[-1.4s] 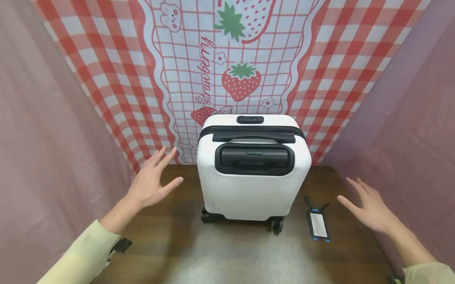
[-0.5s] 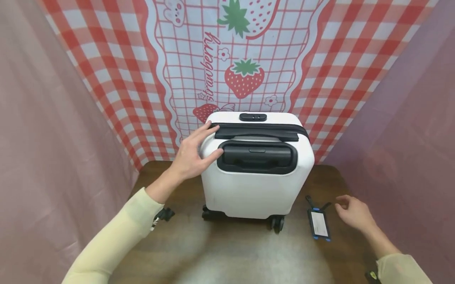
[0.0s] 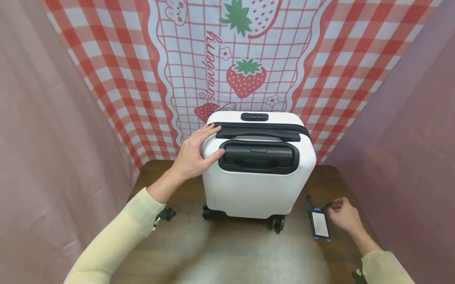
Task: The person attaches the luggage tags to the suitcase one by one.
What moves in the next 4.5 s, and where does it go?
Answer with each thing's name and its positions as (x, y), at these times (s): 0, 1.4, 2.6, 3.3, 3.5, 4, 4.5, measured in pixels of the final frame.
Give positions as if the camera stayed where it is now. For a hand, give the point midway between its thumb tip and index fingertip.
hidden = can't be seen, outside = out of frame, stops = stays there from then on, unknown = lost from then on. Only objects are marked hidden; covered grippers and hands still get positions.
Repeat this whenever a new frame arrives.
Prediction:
blue luggage tag with black strap: (320, 224) (320, 224) (325, 222) (332, 202) (335, 197) (339, 187) (346, 176)
right hand: (335, 204) (325, 216) (334, 208) (342, 190) (347, 184) (354, 177) (366, 166)

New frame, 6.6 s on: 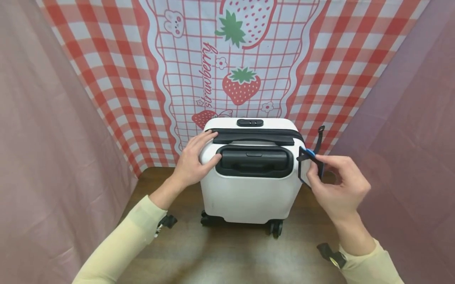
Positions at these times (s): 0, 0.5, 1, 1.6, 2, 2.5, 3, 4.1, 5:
blue luggage tag with black strap: (307, 169) (300, 168) (291, 167) (286, 170) (280, 179) (272, 179) (265, 177) (260, 173) (262, 177)
left hand: (224, 144) (232, 141) (275, 157) (285, 157) (285, 154) (276, 155) (266, 152) (258, 146) (265, 142)
right hand: (320, 156) (311, 156) (302, 156) (298, 158) (299, 162) (310, 158) (292, 164) (284, 168) (282, 177)

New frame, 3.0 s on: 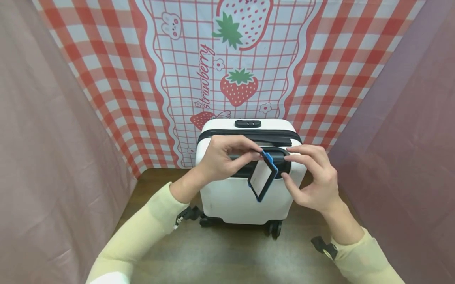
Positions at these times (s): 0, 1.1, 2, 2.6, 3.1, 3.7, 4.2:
blue luggage tag with black strap: (262, 177) (257, 174) (259, 178) (261, 172) stops
left hand: (263, 153) (255, 147) (262, 143) (268, 134) (265, 136) (261, 136) (243, 138)
right hand: (288, 165) (280, 168) (279, 177) (276, 171) (270, 164) (266, 159) (269, 160)

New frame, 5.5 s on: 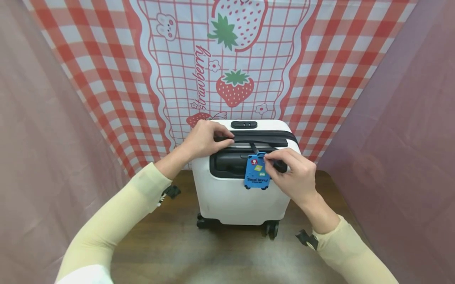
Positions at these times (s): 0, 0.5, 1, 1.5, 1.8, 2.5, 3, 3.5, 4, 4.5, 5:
blue luggage tag with black strap: (257, 171) (258, 171) (258, 168) (259, 170) (257, 167) (256, 162) (254, 160) stops
left hand: (237, 140) (237, 140) (237, 140) (238, 140) (238, 139) (237, 139) (238, 139) (247, 126) (244, 130) (248, 125) (253, 126)
right hand: (270, 158) (267, 151) (265, 146) (262, 150) (262, 147) (257, 145) (256, 144) (256, 143) (256, 143) (258, 139) (261, 134)

